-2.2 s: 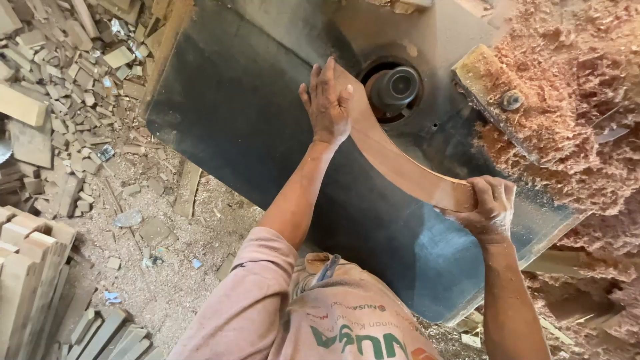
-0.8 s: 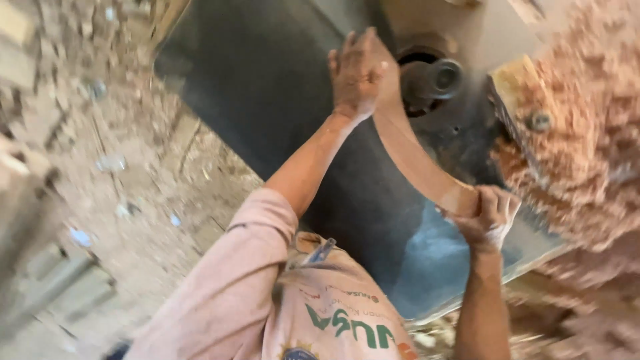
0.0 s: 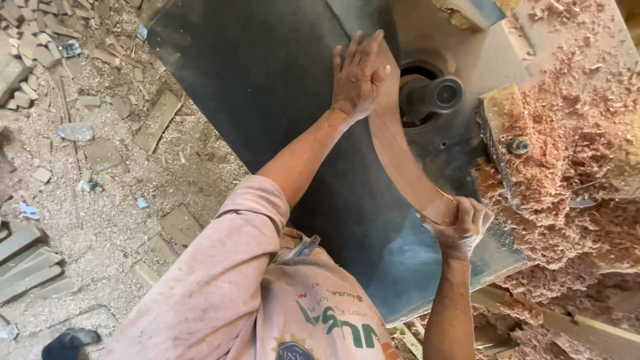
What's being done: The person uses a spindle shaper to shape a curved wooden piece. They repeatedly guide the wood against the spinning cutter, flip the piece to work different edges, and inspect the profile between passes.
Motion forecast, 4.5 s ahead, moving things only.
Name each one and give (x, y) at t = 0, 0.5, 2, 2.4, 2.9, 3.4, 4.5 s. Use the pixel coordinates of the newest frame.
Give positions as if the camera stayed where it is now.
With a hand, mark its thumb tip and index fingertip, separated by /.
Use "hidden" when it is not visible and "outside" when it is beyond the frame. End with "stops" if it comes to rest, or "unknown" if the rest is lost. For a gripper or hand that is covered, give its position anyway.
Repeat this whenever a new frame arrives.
curved wooden piece: (397, 156) (396, 149) (392, 135) (391, 130) (388, 125) (384, 119) (381, 110)
left hand: (385, 65)/(380, 35) (387, 60)/(380, 28) (382, 43)/(378, 13) (381, 38)/(376, 7) (380, 34)/(374, 3) (376, 27)/outside (373, 14)/outside
right hand: (419, 207)/(457, 200) (422, 201)/(458, 197) (422, 189)/(459, 183) (421, 186)/(458, 178) (421, 181)/(457, 174) (419, 175)/(454, 168) (417, 167)/(452, 157)

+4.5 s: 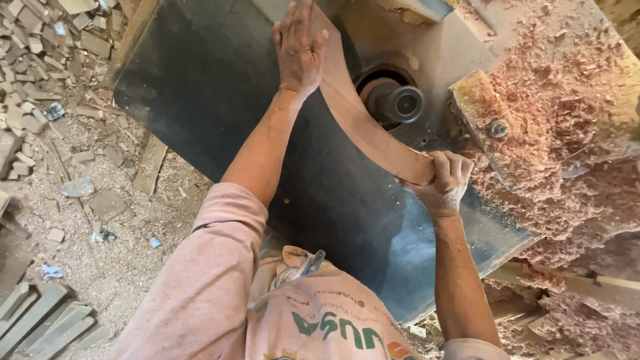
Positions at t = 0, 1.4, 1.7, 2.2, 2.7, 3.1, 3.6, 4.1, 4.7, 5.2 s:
curved wooden piece: (355, 120) (340, 225) (395, 256) (413, 265) (424, 272) (405, 288) (400, 283) (362, 246) (372, 252) (366, 252)
left hand: (323, 31)/(311, 1) (292, 190)/(261, 165) (324, 270)/(321, 248) (308, 251)/(317, 245) (296, 244)/(305, 243) (298, 248)/(304, 248) (329, 310)/(345, 264) (274, 218)/(262, 187) (284, 245)/(313, 220) (276, 226)/(308, 209)
right hand: (399, 172)/(431, 157) (407, 271)/(415, 268) (450, 289)/(480, 297) (378, 303)/(394, 310) (330, 257)/(359, 281) (317, 295)/(341, 312) (257, 307)/(314, 310) (286, 277)/(317, 279) (278, 272)/(297, 270) (311, 250)/(329, 247)

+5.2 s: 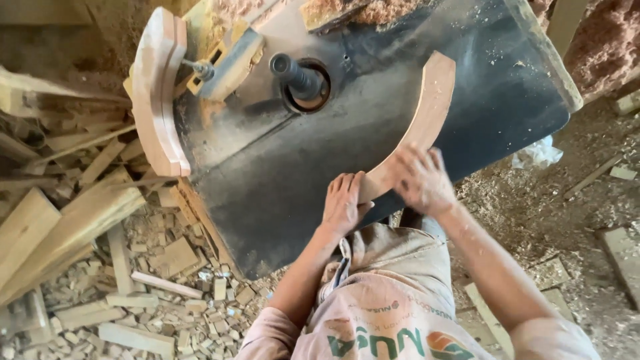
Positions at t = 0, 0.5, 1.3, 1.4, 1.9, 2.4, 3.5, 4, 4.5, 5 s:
curved wooden piece: (422, 132) (374, 171) (357, 142) (350, 131) (326, 105) (318, 104) stops
left hand: (370, 207)/(361, 173) (311, 211)/(284, 188) (289, 153)/(265, 156) (281, 142)/(258, 143) (253, 117)/(233, 117) (249, 114)/(229, 114) (247, 115)/(228, 113) (245, 116)/(224, 116) (241, 117)/(221, 117) (247, 112)/(226, 111)
right hand: (390, 180)/(392, 163) (434, 142)/(448, 97) (413, 99)/(400, 66) (404, 88)/(393, 53) (369, 70)/(361, 31) (360, 69)/(352, 29) (356, 64)/(348, 30) (355, 66)/(347, 31) (351, 65)/(343, 34) (364, 63)/(357, 30)

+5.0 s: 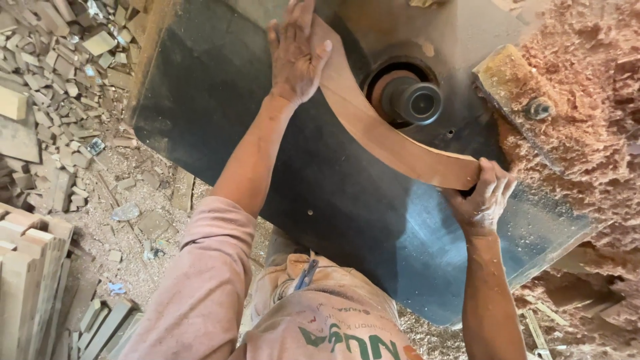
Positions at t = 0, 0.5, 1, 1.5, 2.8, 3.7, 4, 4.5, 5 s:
curved wooden piece: (376, 134) (380, 132) (379, 131) (375, 128) (371, 122) (366, 120) (363, 118) (357, 115) (351, 111)
left hand: (327, 47)/(313, 2) (328, 36)/outside (329, 36)/outside (326, 35)/outside (318, 27)/outside (311, 25)/outside (309, 23)/outside (303, 23)/outside (294, 19)/outside
right hand: (444, 178)/(483, 161) (444, 175)/(488, 156) (447, 173)/(487, 154) (447, 169)/(486, 152) (440, 165)/(481, 146) (438, 161)/(476, 142) (435, 159)/(474, 141) (436, 155)/(469, 137) (424, 151)/(463, 132)

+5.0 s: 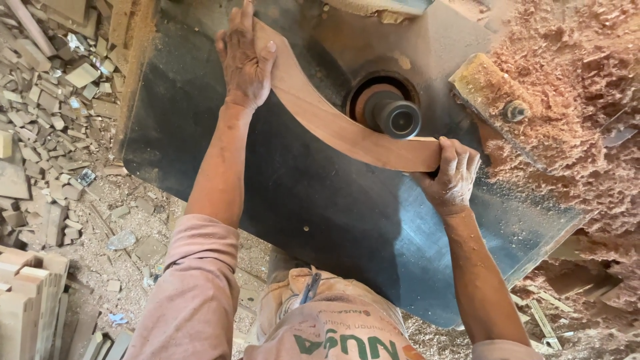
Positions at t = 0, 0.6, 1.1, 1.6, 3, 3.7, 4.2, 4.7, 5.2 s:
curved wooden piece: (334, 129) (330, 138) (368, 151) (366, 144) stops
left hand: (269, 46)/(248, 7) (264, 56)/(244, 20) (312, 72)/(295, 35) (311, 62)/(291, 25) (305, 57)/(287, 21) (311, 63)/(292, 25) (311, 60)/(294, 22) (311, 58)/(292, 21) (308, 56)/(289, 19)
right hand: (408, 160)/(443, 140) (402, 172)/(437, 148) (441, 186)/(478, 166) (439, 178)/(476, 158) (436, 175)/(474, 155) (439, 182)/(476, 161) (439, 180)/(478, 159) (438, 179)/(477, 159) (435, 176)/(475, 156)

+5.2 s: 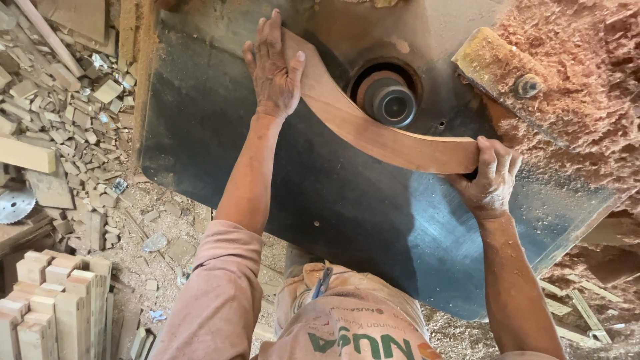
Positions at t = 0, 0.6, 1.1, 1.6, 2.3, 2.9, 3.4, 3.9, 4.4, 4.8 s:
curved wooden piece: (362, 132) (357, 131) (355, 128) (353, 128) (374, 151) (370, 147) (376, 146) (388, 151) (396, 147) (393, 145)
left hand: (299, 52)/(277, 17) (293, 52)/(272, 15) (289, 50)/(269, 14) (287, 50)/(265, 14) (295, 83)/(273, 42) (297, 113)/(277, 43) (295, 110)/(277, 40) (303, 109)/(287, 41) (306, 106)/(289, 37) (305, 104)/(289, 35)
right hand: (440, 164)/(481, 140) (439, 162)/(477, 137) (434, 164)/(474, 133) (438, 158)/(473, 132) (460, 187)/(510, 161) (463, 171)/(480, 172) (466, 170)/(484, 168) (467, 174)/(486, 172) (471, 168)/(489, 168) (471, 166)/(490, 167)

